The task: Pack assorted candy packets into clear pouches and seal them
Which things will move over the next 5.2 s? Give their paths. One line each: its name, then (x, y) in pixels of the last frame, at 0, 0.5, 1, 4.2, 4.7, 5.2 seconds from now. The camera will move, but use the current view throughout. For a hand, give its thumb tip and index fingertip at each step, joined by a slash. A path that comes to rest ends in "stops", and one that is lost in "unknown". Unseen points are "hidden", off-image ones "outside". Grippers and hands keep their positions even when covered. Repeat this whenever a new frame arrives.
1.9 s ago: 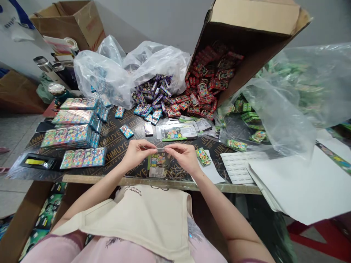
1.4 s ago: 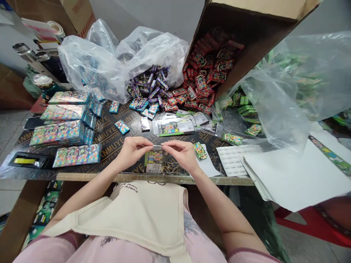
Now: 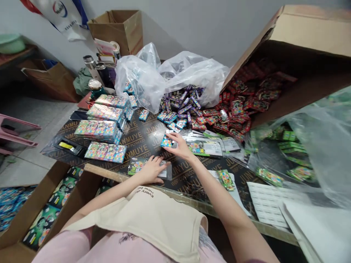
clear pouch with printed card: (149, 169) (155, 161) (156, 157) stops
blue candy packet: (168, 142) (182, 166) hidden hidden hidden hidden
plastic bag of blue candy: (138, 79) (138, 79) (138, 79) (138, 52) (125, 39) (137, 50)
left hand: (162, 181)/(171, 163) (169, 172)/(176, 148) (174, 168)/(173, 140) (136, 80)/(130, 73) (137, 72)/(133, 74) (146, 82)/(144, 70)
right hand: (165, 147)/(164, 135) (179, 174)/(177, 155) (183, 149)/(181, 139) (143, 11)/(147, 16) (141, 63)/(140, 55) unknown

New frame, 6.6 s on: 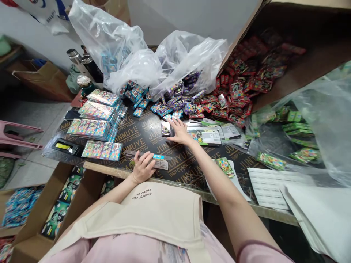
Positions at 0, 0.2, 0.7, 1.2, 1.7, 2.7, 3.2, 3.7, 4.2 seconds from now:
clear pouch with printed card: (147, 160) (145, 159) (151, 158) (151, 157) (151, 159) (157, 151) (152, 151) (156, 151) (170, 153)
purple candy packet: (166, 129) (166, 131) (167, 133) (165, 148) (180, 154) hidden hidden hidden hidden
red candy packet: hidden hidden hidden hidden hidden (201, 111) (193, 139) (184, 146) (199, 162)
left hand: (155, 165)/(157, 159) (152, 165)/(155, 158) (162, 168)/(161, 148) (171, 143)/(169, 144) (161, 168)/(165, 145) (167, 159)/(168, 134) (162, 158)/(164, 135) (165, 158)/(168, 134) (175, 164)/(187, 140)
right hand: (166, 139)/(166, 121) (165, 141)/(164, 126) (167, 141)/(165, 125) (171, 163)/(173, 147) (182, 161)/(181, 144) (192, 117)/(205, 106) (191, 147)/(197, 137) (185, 155)/(182, 135) (197, 169)/(192, 149)

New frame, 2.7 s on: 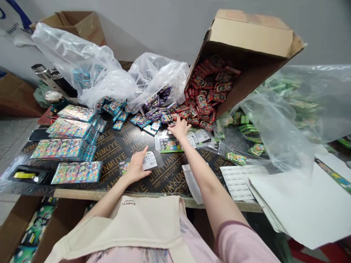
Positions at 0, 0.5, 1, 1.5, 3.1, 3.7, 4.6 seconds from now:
clear pouch with printed card: (138, 164) (133, 165) (137, 165) (151, 165) (151, 167) (150, 168) (146, 170)
red candy packet: (175, 121) (171, 148) (163, 156) (177, 170) hidden hidden hidden
green candy packet: hidden hidden hidden hidden hidden (209, 131) (166, 167)
left hand: (149, 171)/(147, 147) (144, 170)/(143, 147) (147, 171)/(147, 147) (157, 175)/(165, 150) (159, 171)/(163, 154) (160, 172)/(164, 155) (161, 165)/(161, 159)
right hand: (168, 127)/(179, 116) (170, 155)/(175, 145) (165, 165)/(160, 146) (176, 177)/(170, 158) unknown

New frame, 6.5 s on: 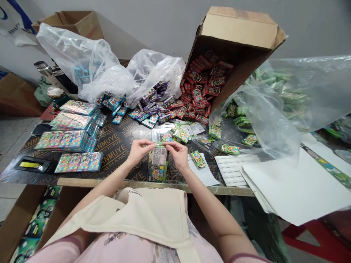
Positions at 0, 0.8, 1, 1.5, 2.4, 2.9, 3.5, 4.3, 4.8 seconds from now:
clear pouch with printed card: (159, 163) (162, 164) (162, 164) (162, 165) (160, 163) (138, 157) (150, 154) (158, 164) (157, 163)
left hand: (156, 146)/(156, 145) (161, 150)/(164, 151) (161, 149)/(165, 151) (160, 149)/(164, 151) (162, 150)/(158, 151) (142, 164)/(150, 153) (154, 147)/(156, 137) (159, 152)/(160, 149) (157, 152)/(159, 154)
right hand: (166, 144)/(165, 143) (186, 146)/(181, 145) (187, 154)/(185, 153) (189, 153)/(187, 154) (159, 146)/(163, 142) (183, 154)/(183, 153) (182, 155)/(181, 157) (165, 147)/(168, 140) (161, 147)/(165, 149)

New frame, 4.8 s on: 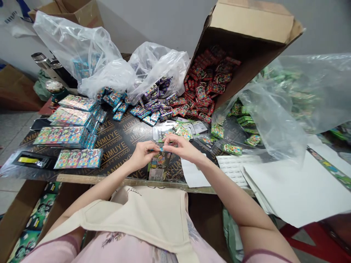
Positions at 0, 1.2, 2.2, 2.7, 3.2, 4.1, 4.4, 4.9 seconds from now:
clear pouch with printed card: (158, 163) (84, 157) (78, 156) stops
second green candy packet: (183, 131) (183, 133) hidden hidden hidden (188, 141) stops
clear pouch with printed card: (169, 132) (169, 132) (168, 134) (167, 132) (171, 134) (151, 152) (152, 159) (157, 150)
left hand: (159, 151)/(160, 153) (100, 167)/(105, 158) (159, 153)/(161, 151) (154, 153)/(156, 151) (154, 155)/(156, 153) (152, 146)/(163, 143) (158, 155)/(163, 146) (154, 142)/(146, 151)
right hand: (163, 146)/(167, 148) (180, 139)/(184, 133) (175, 140)/(168, 137) (170, 138)/(167, 133) (174, 137)/(167, 134) (162, 135)/(164, 126) (160, 150)/(159, 141) (159, 142)/(158, 139)

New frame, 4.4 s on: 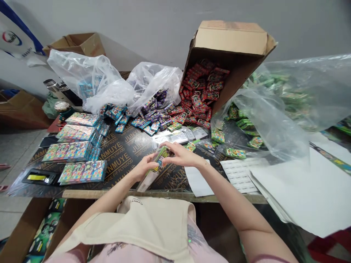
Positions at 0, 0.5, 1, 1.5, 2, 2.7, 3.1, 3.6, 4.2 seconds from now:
clear pouch with printed card: (153, 169) (157, 160) (164, 165) (159, 169) (161, 172) (146, 163) (144, 172) (141, 172) (136, 175)
blue candy packet: hidden hidden hidden hidden hidden hidden (141, 124) (145, 143) (145, 151)
left hand: (159, 164)/(164, 155) (154, 152)/(148, 161) (163, 171)/(162, 163) (158, 155)/(159, 150) (161, 159)/(161, 160) (130, 156)/(130, 156) (151, 180)/(152, 163) (154, 186)/(160, 166) (150, 185)/(155, 167)
right hand: (160, 160)/(159, 151) (160, 151)/(159, 148) (167, 150)/(167, 147) (167, 152)/(166, 152) (168, 157)/(167, 158) (144, 140)/(143, 133) (141, 127)/(139, 124) (148, 152)/(143, 139) (147, 157)/(142, 144)

